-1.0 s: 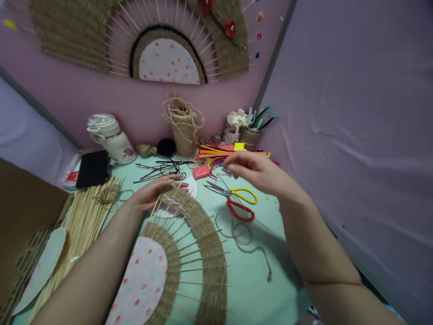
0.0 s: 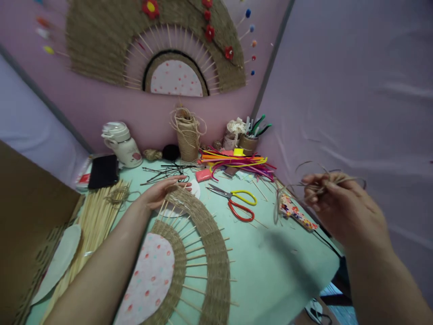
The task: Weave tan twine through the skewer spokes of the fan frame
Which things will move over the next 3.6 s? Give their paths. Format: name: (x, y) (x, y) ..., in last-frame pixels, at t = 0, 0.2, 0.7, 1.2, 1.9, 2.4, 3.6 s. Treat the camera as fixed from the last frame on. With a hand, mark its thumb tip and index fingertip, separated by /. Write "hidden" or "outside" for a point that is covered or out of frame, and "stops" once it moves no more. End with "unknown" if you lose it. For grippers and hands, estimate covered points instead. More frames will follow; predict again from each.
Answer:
twine-woven skewer fan frame: (180, 258) (179, 257) (177, 251) (177, 244) (176, 245) (178, 254) (178, 254)
loose tangle of twine scraps: (318, 185) (263, 168) (147, 151) stops
small hank of tan twine: hidden hidden hidden hidden (215, 131) (197, 142) (176, 169)
left hand: (179, 181)/(187, 177) (180, 183)/(186, 178) (181, 186)/(185, 182) (181, 185)/(186, 180) (175, 179)/(182, 175) (176, 166)/(179, 161) (179, 164)/(180, 161)
right hand: (316, 183)/(319, 184) (271, 158)/(272, 158) (140, 137)/(141, 132) (205, 146)/(206, 148) (211, 127)/(214, 127) (201, 149)/(201, 134) (217, 132)/(219, 138)

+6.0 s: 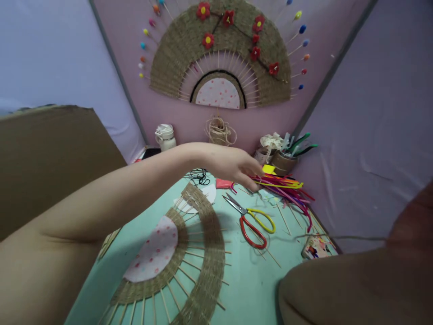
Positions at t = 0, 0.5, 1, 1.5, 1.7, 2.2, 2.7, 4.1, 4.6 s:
small hank of tan twine: (298, 237) (257, 185) (263, 196) (268, 207) (263, 206) (262, 206) (269, 209) stops
left hand: (250, 187)/(262, 179) (196, 182)/(191, 174) (195, 180)/(189, 169) (191, 188)/(200, 188) (191, 190)/(200, 188) (193, 190)/(200, 188) (192, 190)/(200, 188) (170, 173)/(182, 181) (163, 174)/(185, 182)

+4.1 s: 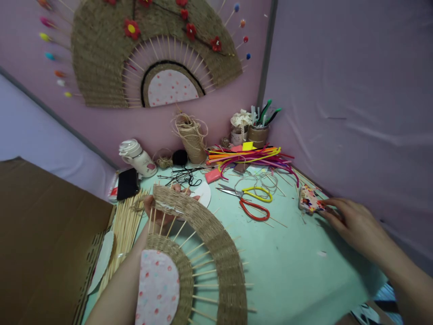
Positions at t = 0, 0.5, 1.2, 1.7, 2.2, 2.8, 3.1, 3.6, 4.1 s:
twine-woven skewer fan frame: (186, 266) (186, 269) (193, 265) (197, 255) (195, 265) (193, 262) (192, 261) (188, 255) (188, 257)
floral-patterned glue gun: (311, 200) (311, 200) (313, 201) (316, 201) (318, 203) (307, 187) (257, 185) (215, 185) (218, 174)
left hand: (153, 193)/(169, 195) (144, 199)/(173, 194) (167, 193)/(188, 187) (182, 192)/(193, 184) (180, 195)/(194, 186) (181, 197)/(193, 191) (183, 197)/(192, 191) (176, 194)/(184, 186) (180, 195)/(188, 188)
right hand: (323, 210)/(323, 205) (222, 228)/(218, 220) (307, 206)/(306, 198) (316, 209)/(319, 198) (331, 221)/(323, 207) (309, 207)/(301, 209) (249, 202)/(261, 210) (212, 195)/(226, 207) (207, 188)/(216, 189)

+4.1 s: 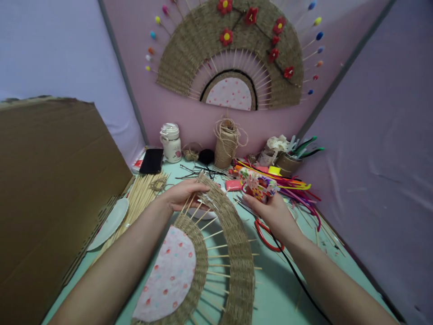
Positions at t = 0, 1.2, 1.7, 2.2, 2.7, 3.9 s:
floral-patterned glue gun: (257, 184) (264, 183) (259, 196) (241, 182) (243, 183) (264, 188)
right hand: (243, 194)/(248, 197) (246, 194)/(249, 193) (252, 205)/(256, 209) (228, 194)/(238, 193) (231, 195)/(237, 194) (248, 199)/(253, 199)

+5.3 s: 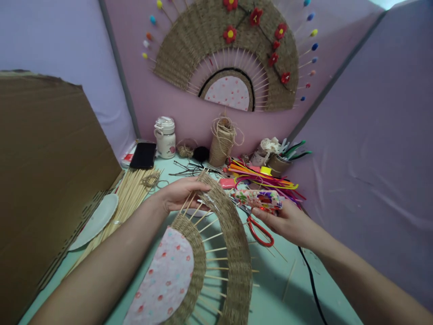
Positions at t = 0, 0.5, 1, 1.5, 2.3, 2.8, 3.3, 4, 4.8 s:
right hand: (253, 210)/(252, 208) (249, 210)/(240, 202) (249, 210)/(243, 204) (249, 210)/(241, 199) (248, 210)/(239, 201) (247, 211)/(239, 201) (246, 209)/(237, 195) (245, 209)/(235, 194) (249, 209)/(239, 194)

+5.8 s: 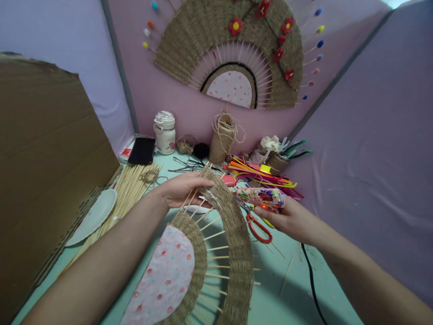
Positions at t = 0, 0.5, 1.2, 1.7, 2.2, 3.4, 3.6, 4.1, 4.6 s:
small hank of tan twine: hidden hidden hidden (269, 206) (269, 206) (261, 207) (263, 206) (242, 198) (237, 194)
floral-patterned glue gun: (262, 195) (265, 196) (262, 194) (301, 201) (308, 230) hidden hidden (318, 239) (318, 239)
left hand: (217, 184)/(219, 182) (216, 185)/(219, 183) (216, 185)/(220, 183) (212, 183)/(218, 180) (207, 184)/(215, 181) (209, 185)/(215, 182) (209, 186)/(215, 182) (209, 185)/(215, 181) (206, 182)/(213, 180)

